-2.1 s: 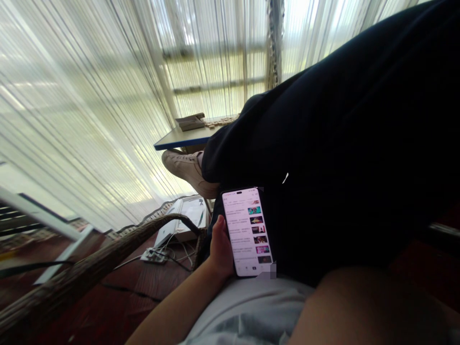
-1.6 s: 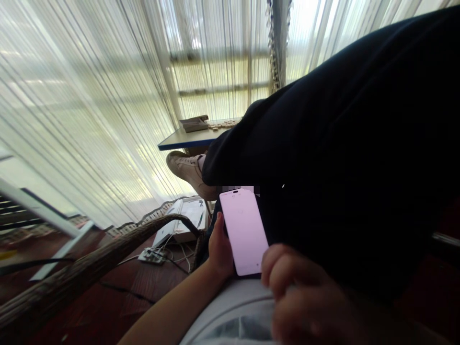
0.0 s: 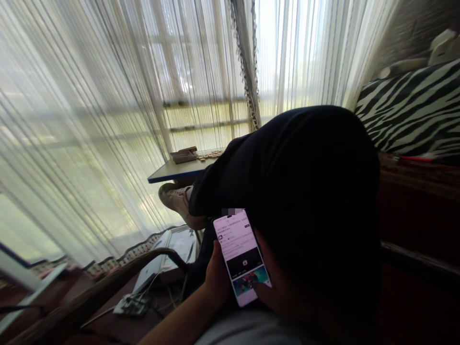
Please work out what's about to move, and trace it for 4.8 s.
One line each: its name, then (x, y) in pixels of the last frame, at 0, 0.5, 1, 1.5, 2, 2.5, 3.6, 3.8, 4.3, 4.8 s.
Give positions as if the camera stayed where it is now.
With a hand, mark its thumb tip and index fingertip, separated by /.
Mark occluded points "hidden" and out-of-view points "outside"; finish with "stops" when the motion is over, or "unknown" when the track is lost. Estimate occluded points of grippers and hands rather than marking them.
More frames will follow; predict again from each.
right hand: (256, 283)/(253, 229) (256, 272)/(254, 226) (253, 271)/(249, 228) (255, 273)/(250, 229) (255, 274)/(249, 230) (251, 292)/(250, 231) (253, 299)/(250, 232) (252, 279)/(249, 230) stops

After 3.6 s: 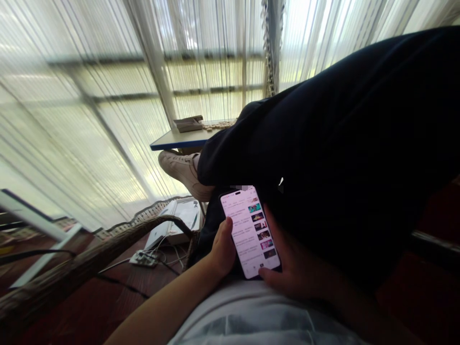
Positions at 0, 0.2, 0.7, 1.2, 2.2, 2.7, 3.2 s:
right hand: (261, 270)/(263, 207) (263, 253)/(262, 205) (261, 254)/(261, 204) (262, 253)/(262, 205) (264, 256)/(264, 204) (264, 261)/(262, 206) (264, 252)/(263, 205)

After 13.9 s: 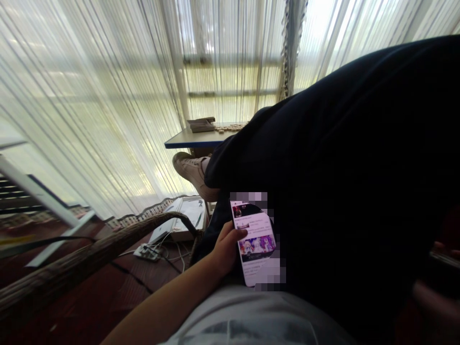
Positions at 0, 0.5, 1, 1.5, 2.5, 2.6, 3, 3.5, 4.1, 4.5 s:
left hand: (245, 236)/(246, 225) (247, 241)/(245, 228) (250, 240)/(247, 228) (250, 241)/(247, 229) (251, 241)/(254, 224) (251, 240)/(254, 225) (248, 232)/(253, 222) (244, 223)/(255, 223) (241, 223)/(254, 222) (240, 223)/(256, 220)

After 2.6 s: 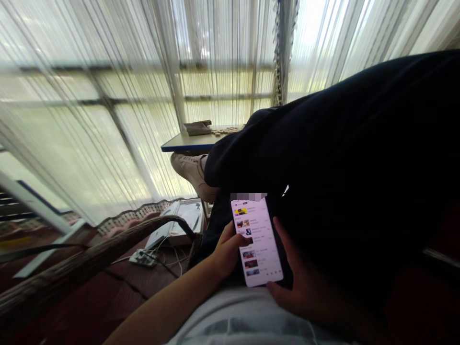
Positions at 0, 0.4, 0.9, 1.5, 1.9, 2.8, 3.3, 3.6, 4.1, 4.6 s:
left hand: (250, 241)/(252, 225) (246, 232)/(251, 223) (243, 223)/(253, 224) (240, 224)/(252, 222) (239, 223)/(254, 220) (240, 221)/(256, 221) stops
right hand: (272, 281)/(278, 219) (271, 280)/(275, 219) (273, 281)/(273, 220) (268, 286)/(278, 219) (269, 284)/(270, 223) (265, 284)/(264, 256) (267, 282)/(263, 233) (264, 285)/(263, 227) stops

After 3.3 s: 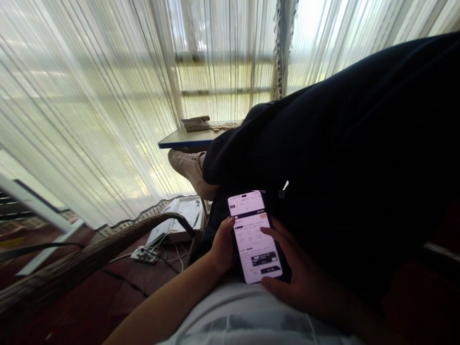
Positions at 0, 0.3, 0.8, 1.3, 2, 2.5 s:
right hand: (266, 277)/(262, 229) (263, 280)/(262, 223) (263, 278)/(266, 220) (263, 277)/(265, 221) (266, 272)/(267, 221) (267, 269)/(269, 221)

